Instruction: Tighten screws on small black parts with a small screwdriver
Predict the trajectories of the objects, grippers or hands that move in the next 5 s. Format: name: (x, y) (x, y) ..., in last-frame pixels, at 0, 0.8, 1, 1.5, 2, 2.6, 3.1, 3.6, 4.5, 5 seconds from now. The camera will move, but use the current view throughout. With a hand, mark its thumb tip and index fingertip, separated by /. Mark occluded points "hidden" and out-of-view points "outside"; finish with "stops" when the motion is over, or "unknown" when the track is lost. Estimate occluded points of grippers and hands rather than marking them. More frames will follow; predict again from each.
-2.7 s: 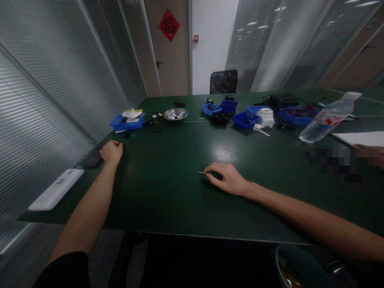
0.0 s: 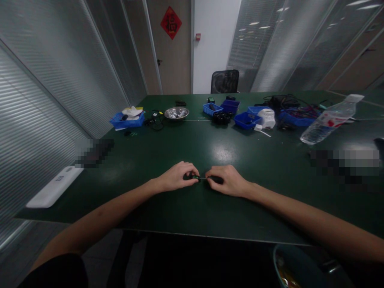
small black-handled screwdriver: (212, 178) (215, 168) stops
small black plastic housing: (191, 175) (197, 180) (196, 178) (175, 148) (126, 143) stops
tiny green circuit board: (196, 177) (197, 169) (197, 169) (197, 169) (197, 169) (197, 169) (197, 170) (192, 165) (117, 140) (120, 140)
left hand: (198, 183)/(199, 179) (198, 185)/(200, 162) (198, 183)/(200, 173) (175, 151)/(175, 148) (129, 143)/(125, 143) (171, 147)/(170, 145) (193, 172)/(200, 172) (190, 168)/(193, 166) (116, 139)/(115, 137) unknown
right hand: (209, 181)/(206, 181) (212, 168)/(208, 169) (212, 168)/(208, 169) (211, 169)/(208, 170) stops

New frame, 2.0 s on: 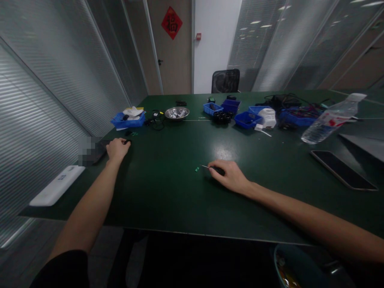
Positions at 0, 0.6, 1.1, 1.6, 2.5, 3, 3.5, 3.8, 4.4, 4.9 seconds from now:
tiny green circuit board: (197, 169) (197, 169) (197, 169) (192, 165) (118, 139) (121, 139) (124, 139) hidden hidden hidden
left hand: (130, 143)/(126, 143) (171, 147)/(171, 145) (193, 171)/(200, 171) (190, 167)/(193, 165) (117, 138)/(116, 137) unknown

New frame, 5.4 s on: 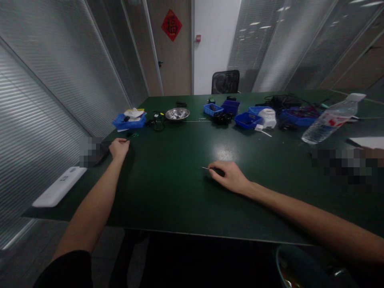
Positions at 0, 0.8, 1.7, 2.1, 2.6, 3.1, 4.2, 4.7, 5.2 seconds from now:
small black-handled screwdriver: (214, 170) (214, 170) (215, 170) (214, 170) (214, 171) (214, 171) (212, 175) stops
small black plastic housing: hidden hidden (128, 143) (128, 143) (129, 144) hidden (193, 172) stops
right hand: (211, 171)/(207, 170) (211, 171)/(207, 170) (211, 171)/(207, 171) (211, 172)/(208, 171) (211, 173)/(207, 172) (210, 173)/(207, 172) (210, 177)/(206, 176) (209, 178)/(205, 177) (208, 180)/(204, 177)

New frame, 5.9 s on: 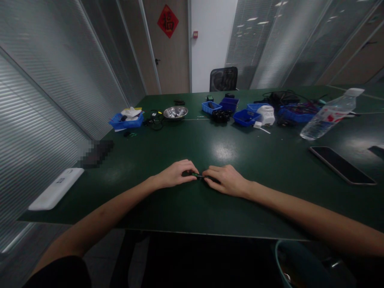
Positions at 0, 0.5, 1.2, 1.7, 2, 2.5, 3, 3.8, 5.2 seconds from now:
small black-handled screwdriver: (210, 178) (209, 179) (209, 178) (209, 176) (210, 172) (213, 169) stops
left hand: (196, 180)/(199, 176) (198, 181)/(201, 177) (198, 181)/(202, 176) (198, 181)/(202, 175) (199, 181)/(204, 171) (196, 179)/(200, 171) (191, 183)/(192, 179) (189, 184)/(191, 181) (186, 171)/(191, 169)
right hand: (207, 181)/(203, 178) (205, 181)/(202, 178) (206, 180)/(203, 178) (206, 178)/(203, 175) (207, 175)/(205, 172) (209, 170)/(207, 169) stops

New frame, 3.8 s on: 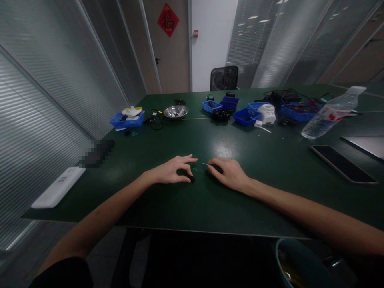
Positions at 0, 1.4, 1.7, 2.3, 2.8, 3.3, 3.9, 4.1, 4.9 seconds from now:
small black plastic housing: (190, 177) (188, 167) (173, 153) (136, 141) (128, 142) stops
tiny green circuit board: (195, 169) (195, 169) (195, 169) (195, 169) (195, 169) (136, 143) (124, 140) (121, 139) hidden
left hand: (189, 183)/(191, 180) (187, 169)/(191, 167) (173, 156)/(176, 153) (138, 143)/(138, 140) (133, 142)/(132, 138) (137, 141)/(137, 142) unknown

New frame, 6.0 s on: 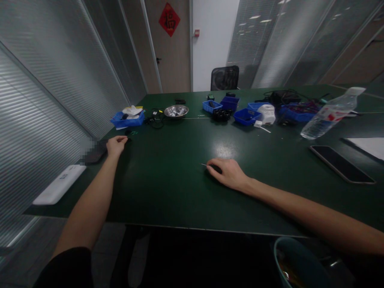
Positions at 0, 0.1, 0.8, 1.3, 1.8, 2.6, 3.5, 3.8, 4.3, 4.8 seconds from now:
small black plastic housing: (126, 141) (126, 141) (126, 141) (126, 142) (128, 142) (130, 142) (192, 162) (195, 167) (195, 169) (197, 170)

